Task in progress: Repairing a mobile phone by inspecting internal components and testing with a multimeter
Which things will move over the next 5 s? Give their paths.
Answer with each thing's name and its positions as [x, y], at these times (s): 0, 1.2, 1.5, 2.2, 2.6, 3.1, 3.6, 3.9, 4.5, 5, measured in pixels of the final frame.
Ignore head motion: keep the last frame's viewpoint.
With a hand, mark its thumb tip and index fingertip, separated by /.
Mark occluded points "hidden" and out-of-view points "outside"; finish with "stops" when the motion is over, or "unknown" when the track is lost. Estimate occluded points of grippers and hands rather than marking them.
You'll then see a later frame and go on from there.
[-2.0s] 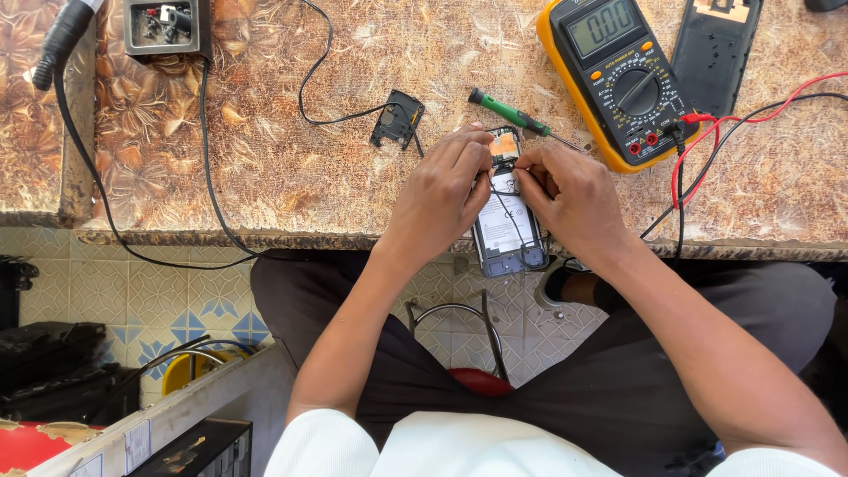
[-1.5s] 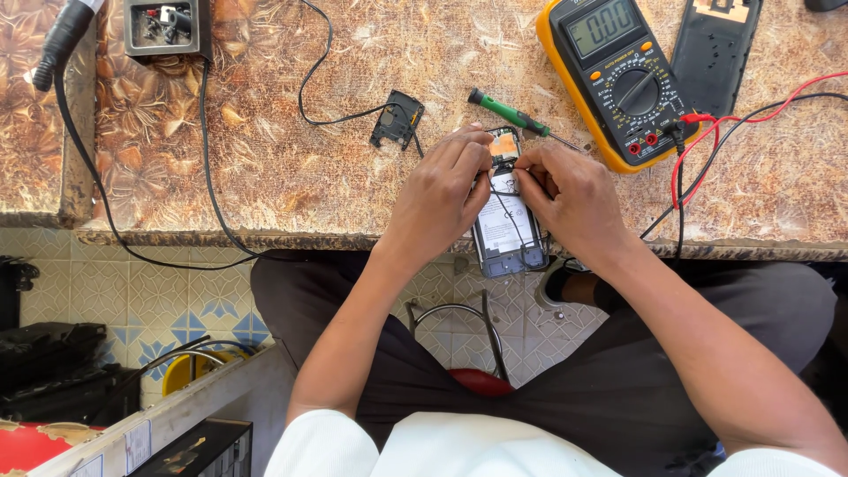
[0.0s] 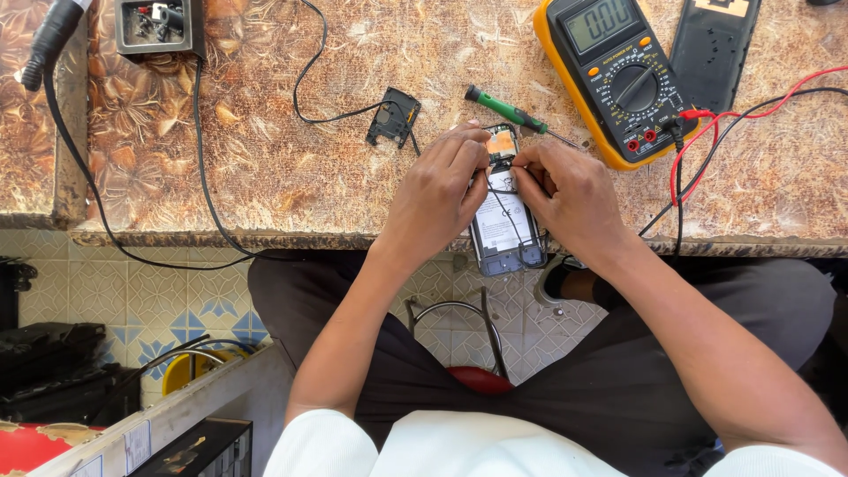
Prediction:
thin black cable: [302, 118] [303, 119] [302, 121] [433, 126] [428, 115] [302, 137] stops
grey multimeter probe with black lead: hidden hidden outside outside outside hidden hidden hidden hidden [566, 322]
left hand: [486, 169]/[483, 171] [486, 170]/[483, 171] [487, 170]/[484, 171] [343, 75]/[331, 80] [333, 70]/[325, 58] [424, 121]/[428, 105] [540, 169]/[540, 145] [529, 191]/[526, 165] [432, 181]/[440, 168] [563, 275]/[575, 239]
right hand: [518, 165]/[514, 163] [518, 168]/[516, 164] [525, 167]/[522, 159] [588, 133]/[615, 91] [631, 115]/[648, 94] outside unknown

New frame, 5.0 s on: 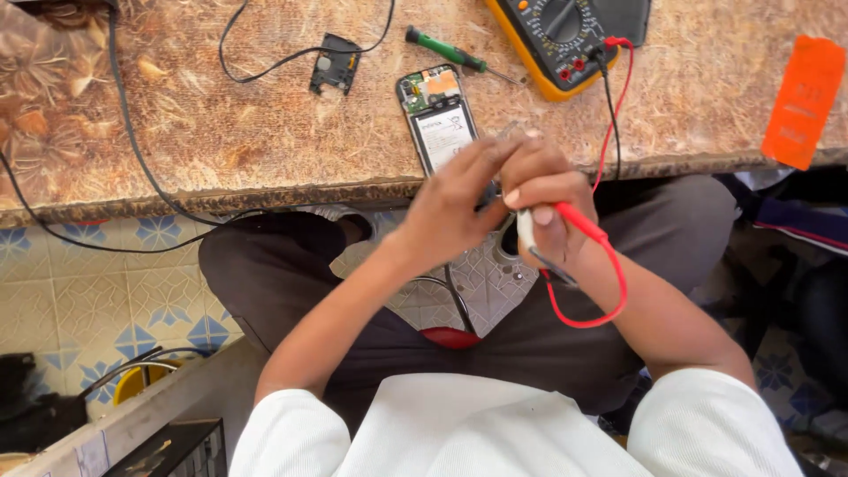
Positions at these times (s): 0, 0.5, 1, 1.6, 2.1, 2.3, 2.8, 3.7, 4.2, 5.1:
grey multimeter probe with black lead: [526, 231] [481, 244] [373, 163] [411, 175] stops
red multimeter probe with red lead: [578, 220] [612, 163] [542, 121] [493, 121] stops
left hand: [519, 181]/[527, 138] [486, 180]/[497, 161] [419, 107]/[420, 89] [438, 120]/[432, 111] stops
right hand: [557, 211]/[517, 198] [579, 152]/[551, 132] [507, 110]/[510, 99] [468, 112]/[479, 108] stops

